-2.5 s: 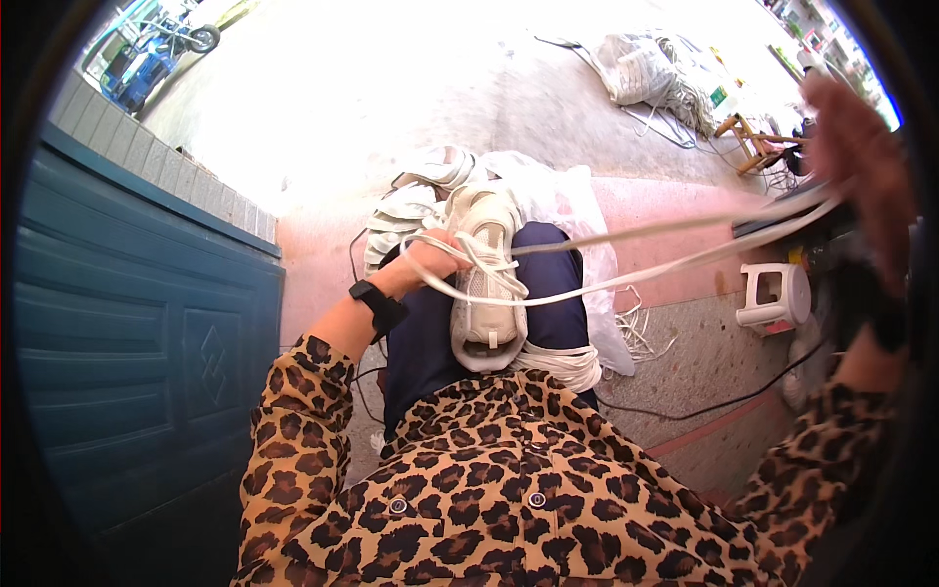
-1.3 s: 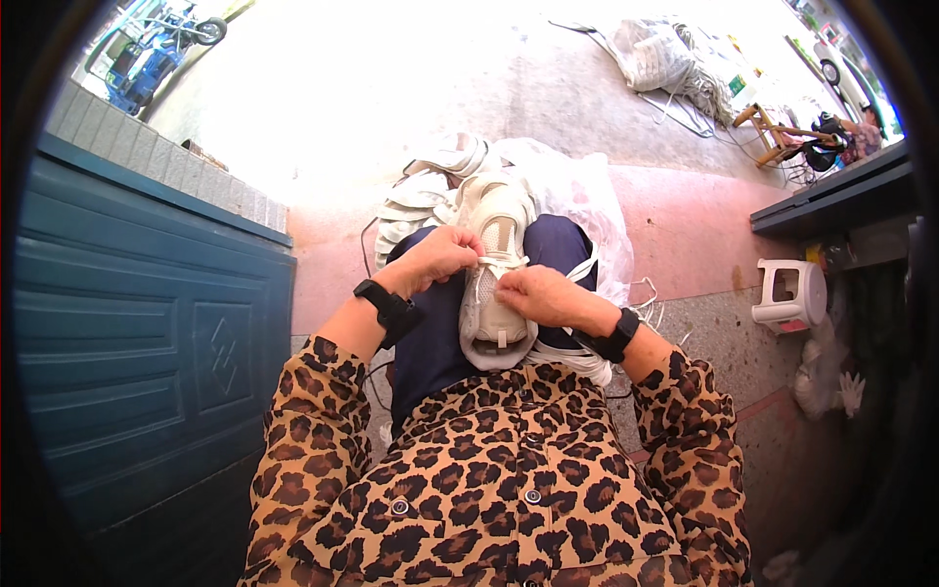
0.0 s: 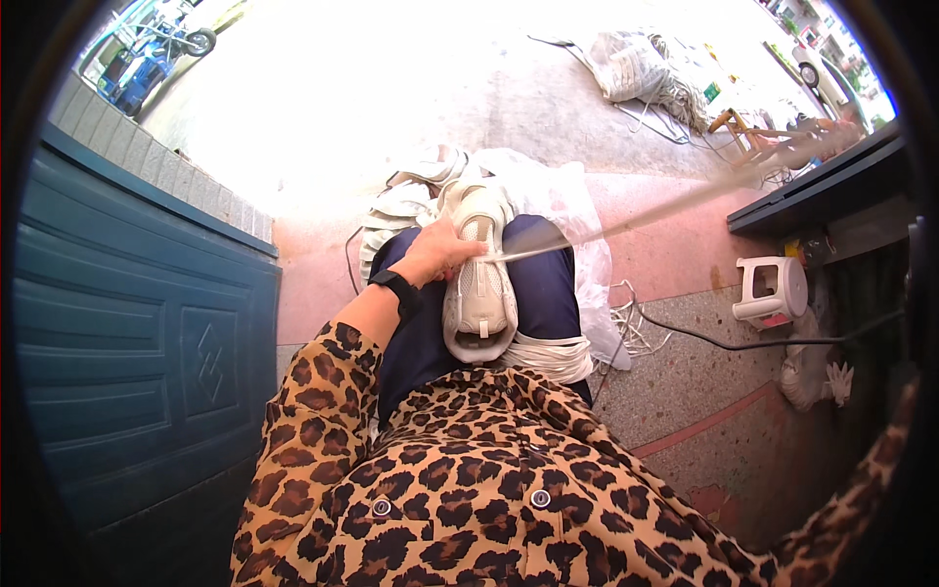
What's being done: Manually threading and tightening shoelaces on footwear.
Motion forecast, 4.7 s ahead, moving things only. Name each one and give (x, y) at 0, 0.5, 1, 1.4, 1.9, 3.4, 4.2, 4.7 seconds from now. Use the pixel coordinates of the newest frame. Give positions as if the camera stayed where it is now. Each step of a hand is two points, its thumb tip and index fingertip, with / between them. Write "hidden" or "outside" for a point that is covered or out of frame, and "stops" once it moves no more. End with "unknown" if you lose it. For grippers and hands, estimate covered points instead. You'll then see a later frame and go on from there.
white shoelace: hidden (512, 252) (474, 266) (477, 264) (474, 261) (477, 264) (496, 243) (485, 250)
left hand: (476, 250)/(452, 262) (521, 254)/(509, 232) (75, 239)/(71, 251) (348, 228)/(358, 238) (441, 272)/(441, 277) (452, 280)/(452, 270) (502, 240)/(500, 231) (448, 248)/(449, 234)

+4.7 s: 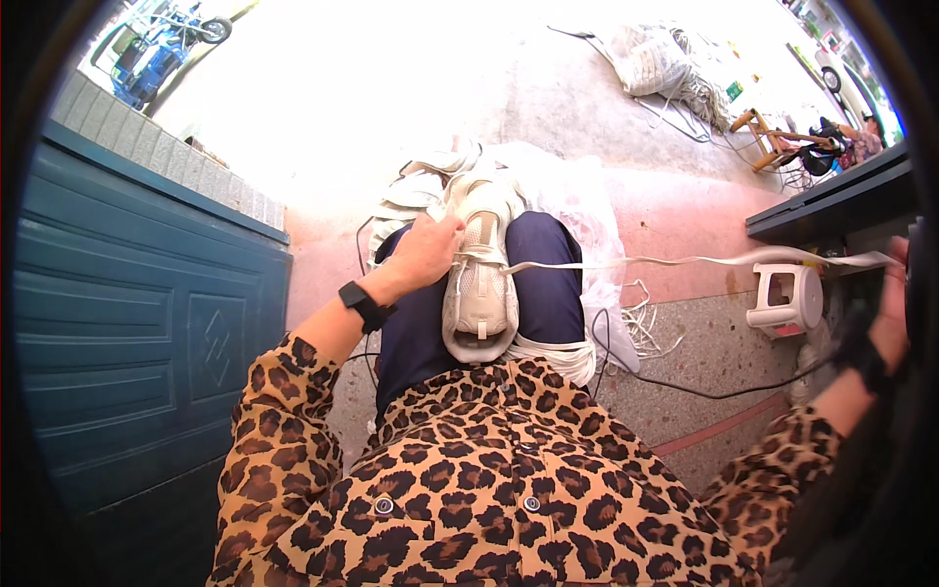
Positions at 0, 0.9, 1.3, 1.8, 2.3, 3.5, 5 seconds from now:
white shoelace: (488, 249) (472, 259) (473, 258) (493, 261) (488, 256) (477, 263) (494, 259)
left hand: (452, 244)/(454, 229) (441, 269)/(442, 264) (437, 264)/(440, 258) (475, 251)/(473, 237) (190, 166)/(184, 184) (443, 275)/(450, 283) (480, 255)/(473, 251)

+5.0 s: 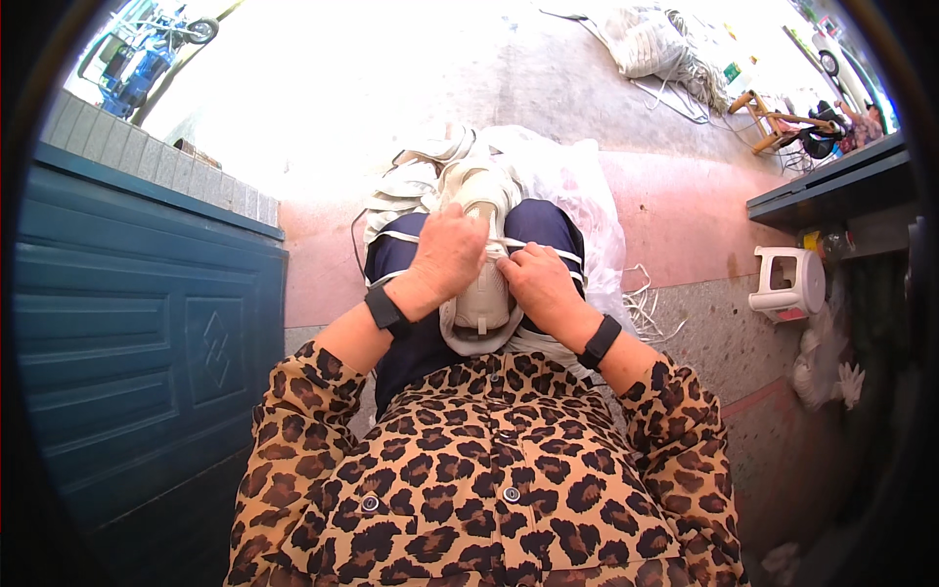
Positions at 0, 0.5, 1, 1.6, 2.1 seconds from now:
white shoelace: (494, 249) (514, 263) (486, 259) (469, 255) (488, 260)
left hand: (480, 246)/(473, 242) (509, 251)/(507, 245) (449, 245)/(447, 237) (419, 270)/(423, 265) (454, 244)/(452, 242)
right hand: (513, 278)/(507, 272) (679, 209)/(661, 193) (721, 184)/(709, 202) (467, 280)/(468, 275) unknown

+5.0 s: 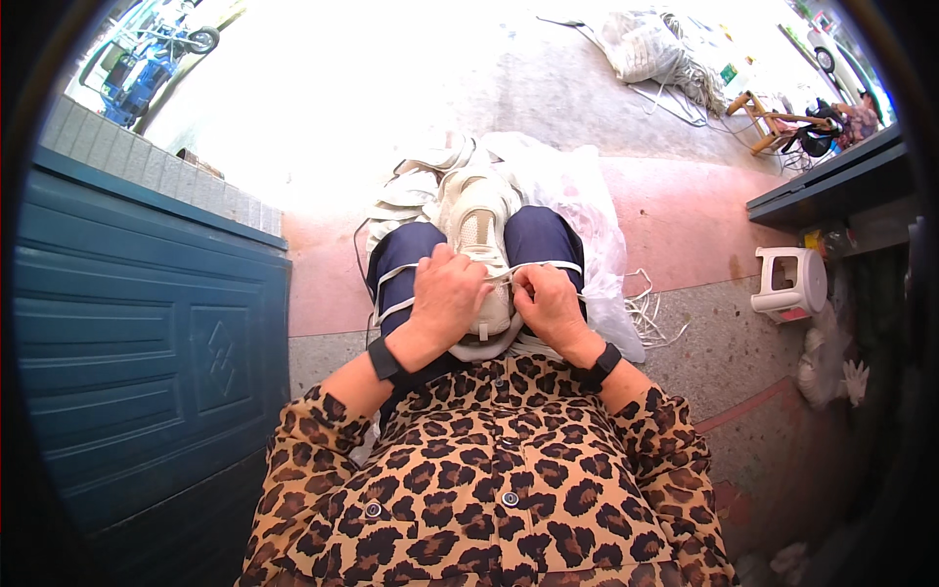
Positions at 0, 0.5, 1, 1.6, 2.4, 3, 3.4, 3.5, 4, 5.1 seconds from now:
white shoelace: (493, 271) (495, 259) (508, 281) (506, 280) (512, 279) (508, 281) (492, 268) (484, 267) (476, 263) (474, 263)
left hand: (484, 286)/(479, 277) (490, 251)/(483, 247) (486, 258)/(485, 256) (482, 260)/(478, 255) (491, 261)/(489, 256) (471, 273)/(475, 273) (451, 263)/(477, 258) (448, 254)/(462, 251) (461, 259)/(458, 256) (460, 269)/(456, 270)

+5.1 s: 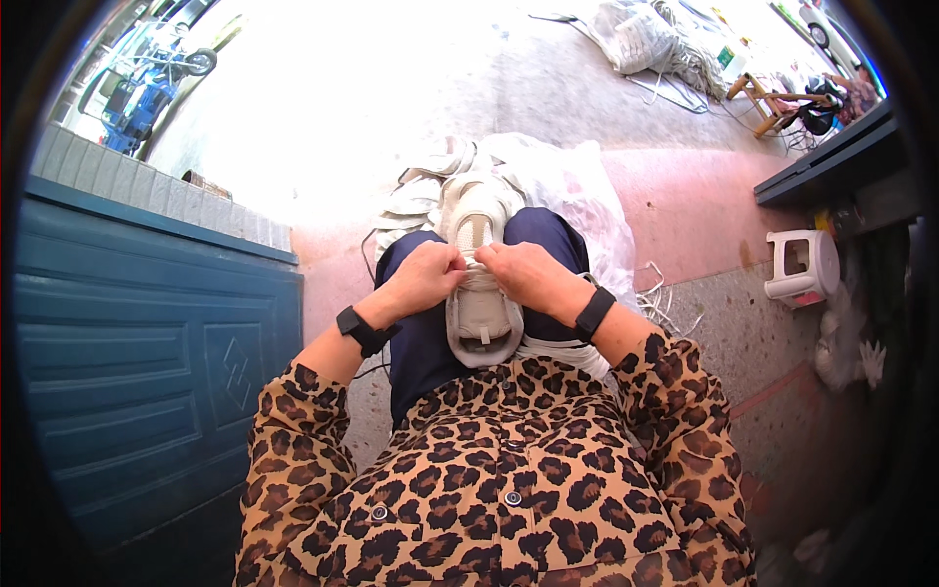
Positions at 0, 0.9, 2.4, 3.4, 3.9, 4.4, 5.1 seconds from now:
white shoelace: (475, 267) (501, 269) (480, 272) stops
left hand: (462, 274)/(458, 275) (486, 276)/(482, 275) (450, 260)/(448, 260) (454, 293)/(445, 273) (450, 279)/(446, 277) (447, 290)/(444, 286) (426, 284)/(430, 282)
right hand: (502, 270)/(488, 258) (513, 270)/(508, 255) (520, 267)/(519, 258) (507, 280)/(502, 266) (511, 315)/(526, 317) (570, 278)/(568, 271) (477, 319)/(481, 314)

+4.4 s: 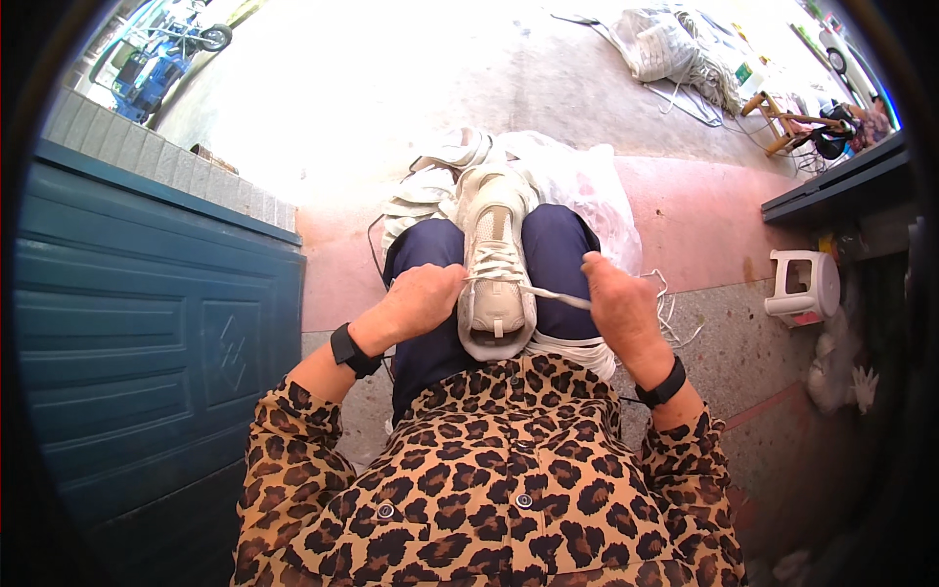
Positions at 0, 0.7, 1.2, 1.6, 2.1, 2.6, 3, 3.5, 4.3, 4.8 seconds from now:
left hand: (458, 281)/(456, 277) (438, 273)/(442, 272) (454, 278)/(455, 276) (432, 261)/(437, 255) (503, 272)/(498, 278) (253, 147)/(254, 161) (255, 203)/(265, 193) (482, 282)/(489, 271) (472, 277)/(470, 266) (482, 292)/(480, 285)
right hand: (586, 278)/(584, 270) (488, 312)/(491, 308) (482, 293)/(483, 287) (778, 210)/(783, 236) unknown

